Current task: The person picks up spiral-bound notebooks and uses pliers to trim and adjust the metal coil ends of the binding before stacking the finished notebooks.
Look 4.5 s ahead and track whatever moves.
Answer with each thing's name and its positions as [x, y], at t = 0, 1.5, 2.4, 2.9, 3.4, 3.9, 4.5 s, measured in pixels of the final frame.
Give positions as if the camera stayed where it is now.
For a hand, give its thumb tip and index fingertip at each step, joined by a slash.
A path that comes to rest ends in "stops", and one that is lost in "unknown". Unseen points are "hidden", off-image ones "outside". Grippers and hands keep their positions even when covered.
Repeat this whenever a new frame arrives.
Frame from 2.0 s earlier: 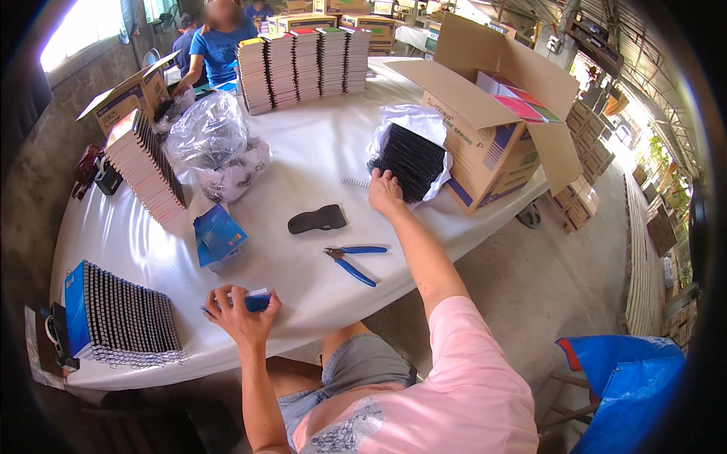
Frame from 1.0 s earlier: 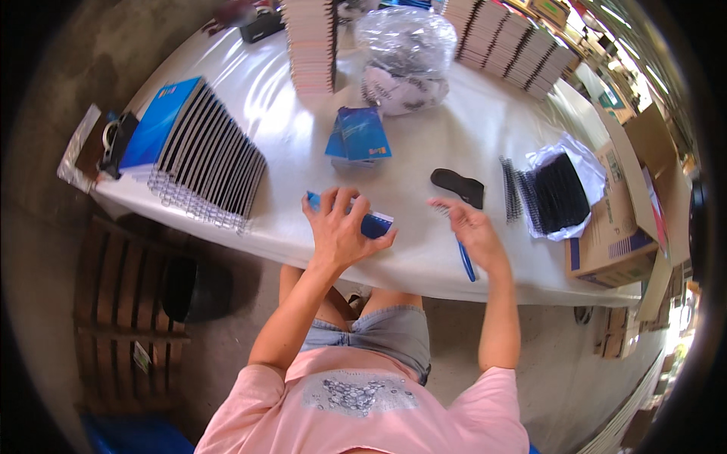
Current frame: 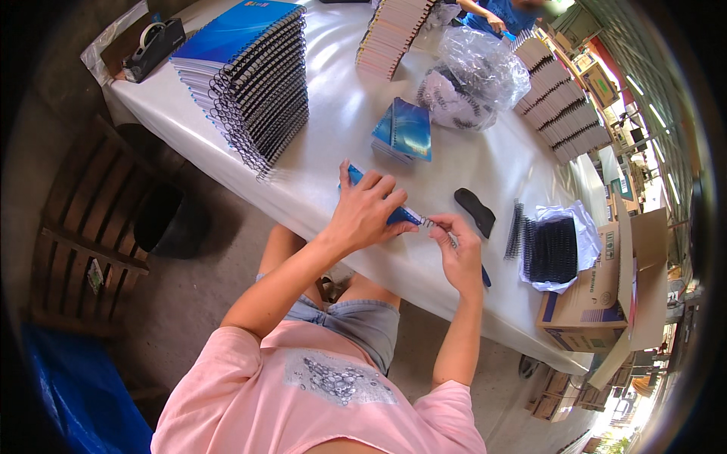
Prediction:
blue notebook: [383, 200] [392, 213] [391, 213] [391, 206] [381, 188] [387, 171] [400, 187]
blue-handled pliers: [485, 276] [485, 276] [485, 276] [485, 276] [408, 230] [386, 237] [475, 255]
black rubber pad: [475, 211] [441, 207] [427, 179] [457, 191] stops
black spiral coil: [441, 233] [429, 240] [406, 216] [403, 198] [393, 183] [399, 175] [414, 164]
left hand: [412, 229]/[397, 200] [407, 232]/[387, 195] [401, 227]/[370, 164] [384, 182]/[375, 175] [379, 197]/[365, 192] [373, 203]/[366, 194] [343, 160]/[350, 149]
right hand: [433, 227]/[437, 212] [433, 214]/[427, 202] [417, 190]/[412, 177] [466, 232]/[489, 210] [393, 245]/[408, 219] [392, 241]/[380, 226] [448, 248]/[470, 228]

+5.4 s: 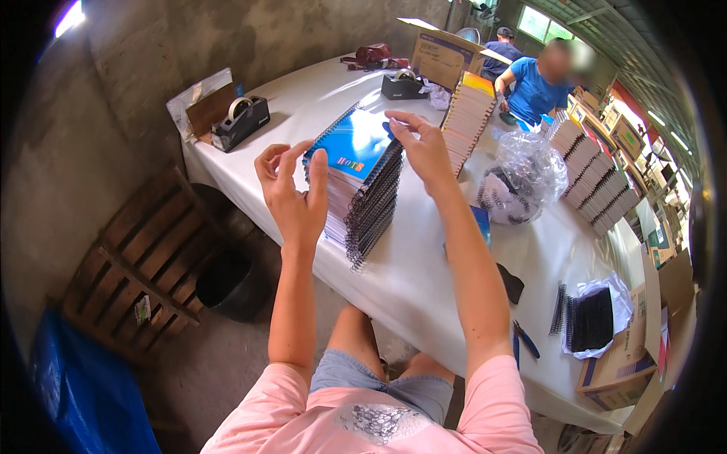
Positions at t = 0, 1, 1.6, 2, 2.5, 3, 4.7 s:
blue notebook: [480, 222] [487, 228] [449, 290] stops
black spiral coil: hidden hidden [556, 291] [570, 284] [486, 307] [483, 314] [479, 311]
left hand: [316, 155]/[307, 142] [435, 254]/[421, 222] [446, 308]/[441, 290] [458, 312]/[444, 295] [457, 310]/[446, 294] [460, 314]/[451, 298] [460, 312]/[446, 291]
right hand: [391, 121]/[386, 113] [482, 247]/[489, 250] [551, 301]/[559, 299] [569, 301]/[575, 284] [482, 308]/[479, 297] stops

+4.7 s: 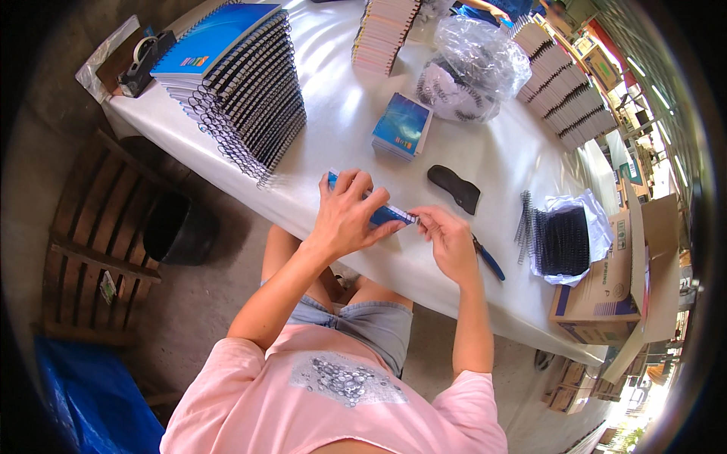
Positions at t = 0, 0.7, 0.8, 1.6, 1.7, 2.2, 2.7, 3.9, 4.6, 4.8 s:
blue notebook: [369, 202] [383, 220] [383, 220] [386, 221] [382, 217] [387, 227] [389, 203] [382, 158] [405, 213] [387, 111]
blue-handled pliers: [486, 255] [486, 255] [486, 255] [486, 255] [486, 255] [486, 255] [475, 255] [373, 240] [486, 262] [486, 262]
black rubber pad: [454, 188] [464, 216] [457, 235] [427, 208] [433, 241] [377, 205] [446, 189] stops
black spiral coil: [423, 225] [433, 247] [428, 255] [416, 237] [403, 230] [399, 231] [406, 201] [399, 160] [426, 195] [394, 63]
left hand: [399, 226]/[380, 200] [403, 236]/[372, 203] [404, 238]/[374, 204] [399, 237]/[364, 177] [400, 239]/[363, 177] [398, 243]/[363, 179] [372, 195]/[364, 178] [377, 197]/[362, 186] [313, 171]/[322, 157] [164, 169]/[140, 130]
right hand: [427, 220]/[419, 208] [451, 214]/[445, 202] [444, 228]/[437, 217] [427, 225]/[419, 207] [425, 225]/[412, 207] [400, 200]/[388, 186] [472, 264]/[496, 249] [395, 247]/[378, 231] [432, 229]/[465, 191] [427, 99]/[454, 69]

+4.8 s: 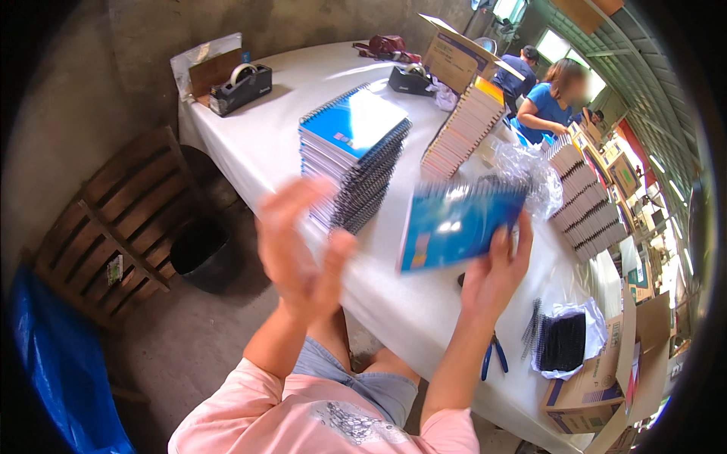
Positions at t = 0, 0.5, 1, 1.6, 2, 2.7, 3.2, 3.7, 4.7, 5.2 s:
blue notebook: [460, 225] [413, 177] [355, 125] [353, 118] stops
blue notebook: [453, 228] [453, 228] [453, 228] [453, 228] [471, 233] [417, 283] [421, 282] [416, 286] [417, 288] [420, 296]
black rubber pad: [476, 289] [476, 289] [476, 289] [476, 289] [476, 289] [476, 289] [476, 289] [476, 289] [476, 289] [490, 294]
black spiral coil: [471, 187] [434, 166] [381, 140] stops
black spiral coil: hidden hidden hidden hidden hidden [532, 306] [551, 306] [470, 315] [449, 320] [450, 328]
left hand: [334, 228]/[315, 183] [315, 147]/[289, 112] [328, 146]/[312, 110] [194, 154]/[201, 124] [371, 295]/[358, 238] [420, 298]/[428, 285] [434, 304]/[425, 282] [435, 312]/[425, 291] [434, 316]/[423, 286] [434, 315]/[418, 283]
right hand: [494, 226]/[513, 203] [420, 57]/[407, 31] [426, 107]/[415, 92] [467, 214]/[490, 212] [456, 245]/[476, 249] [531, 315]/[544, 314] [550, 313]/[553, 304] [463, 310]/[462, 299] [452, 312]/[449, 306] [471, 302]/[471, 284]

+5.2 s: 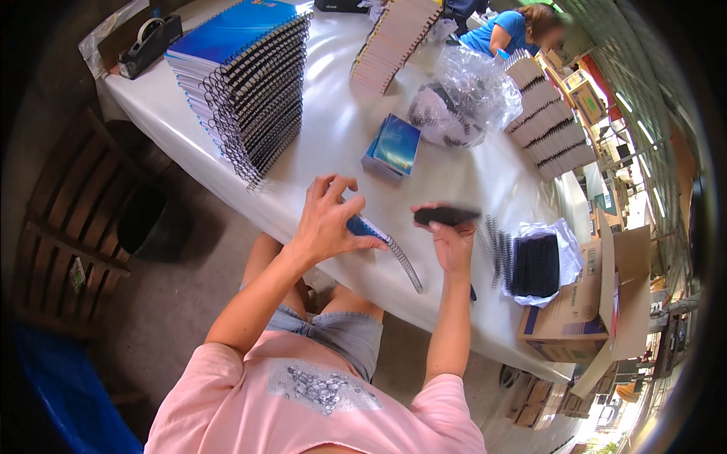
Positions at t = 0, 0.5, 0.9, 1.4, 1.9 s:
black rubber pad: [446, 216] [402, 243] [417, 217] [384, 211] [376, 190]
black spiral coil: [402, 259] [403, 260] [399, 244] [390, 235] [379, 223]
left hand: [382, 245]/[356, 208] [378, 243]/[357, 205] [380, 240]/[355, 200] [379, 237]/[347, 178] [376, 239]/[346, 178]
right hand: [425, 226]/[423, 205] [405, 231]/[394, 220] [394, 227]/[391, 212] [394, 210]/[382, 194] [388, 202]/[380, 192]

